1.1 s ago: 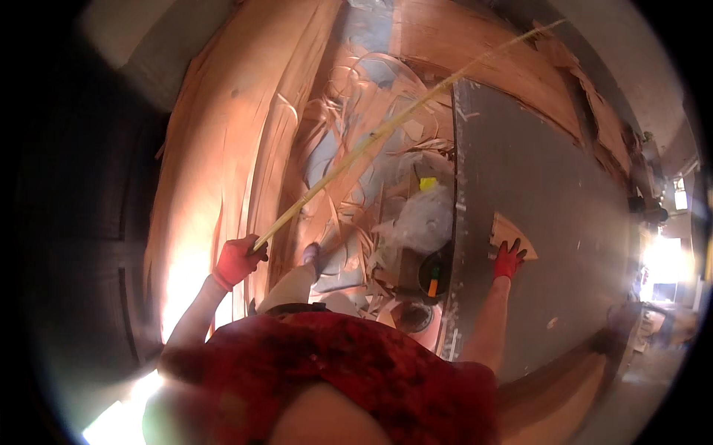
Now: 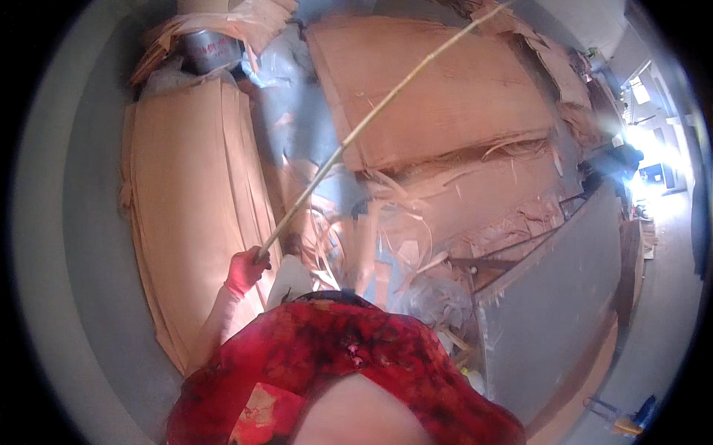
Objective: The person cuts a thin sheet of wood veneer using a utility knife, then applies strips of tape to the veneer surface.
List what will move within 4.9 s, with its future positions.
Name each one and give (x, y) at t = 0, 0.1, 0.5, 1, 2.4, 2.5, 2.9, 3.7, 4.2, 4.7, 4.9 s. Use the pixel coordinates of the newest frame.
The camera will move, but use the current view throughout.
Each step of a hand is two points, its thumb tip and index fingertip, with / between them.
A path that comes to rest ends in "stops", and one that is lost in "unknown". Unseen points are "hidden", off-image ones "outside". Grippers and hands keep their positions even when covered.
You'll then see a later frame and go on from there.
long thin bamboo stick: (365, 122) (364, 107) (382, 63) (393, 41) (394, 64) (395, 66) (396, 71) (396, 66) (393, 69) (396, 63) (396, 62)
large thin wood veneer sheet: (443, 106) (443, 106) (443, 106) (443, 106) (443, 106) (443, 106) (443, 106) (389, 61) (385, 60) (382, 36) (384, 35)
left hand: (263, 262)/(264, 260) (263, 231)/(263, 230) (299, 125)/(298, 127) (375, 50)/(373, 54) (324, 61)/(316, 64) (320, 55)/(311, 54) (312, 45)/(311, 41) (310, 42)/(307, 40) (307, 42)/(306, 41) (321, 32)/(321, 28) (321, 30)/(321, 27)
right hand: (428, 334)/(433, 332) (414, 310)/(416, 309) (374, 184)/(373, 183) (345, 56)/(344, 57) (354, 70)/(352, 75) (354, 73)/(352, 78) (349, 76)/(349, 83) (350, 70)/(349, 78) (347, 74)/(349, 81) (350, 71)/(350, 76) (351, 69)/(349, 75)

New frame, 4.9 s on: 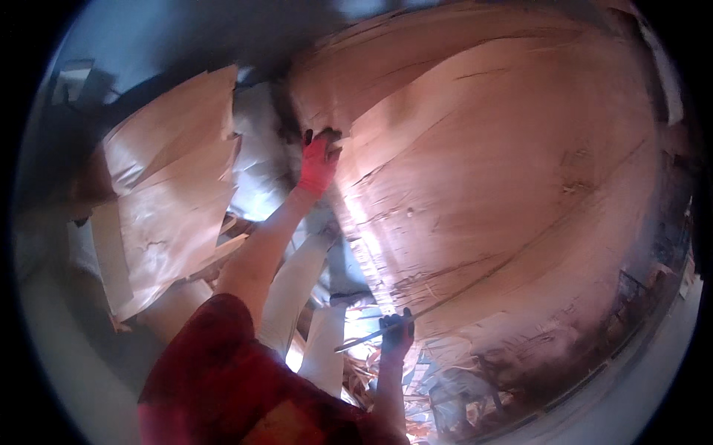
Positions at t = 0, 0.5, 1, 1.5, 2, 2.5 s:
long thin bamboo stick: (499, 267) (476, 305) (444, 309) (396, 326) (340, 345) (341, 355)
large thin wood veneer sheet: (501, 189) (549, 221) (568, 264) (555, 283) (538, 292) (532, 293)
left hand: (336, 145)/(334, 134) (362, 181)/(363, 165) (434, 282)/(447, 266) (493, 376)/(506, 375) (479, 389)/(490, 386) (449, 377)/(456, 374)
right hand: (407, 320)/(406, 308) (412, 337)/(402, 335) (399, 344)/(391, 335) (390, 325)/(382, 327) (364, 308)/(377, 301) (370, 321)/(372, 313)

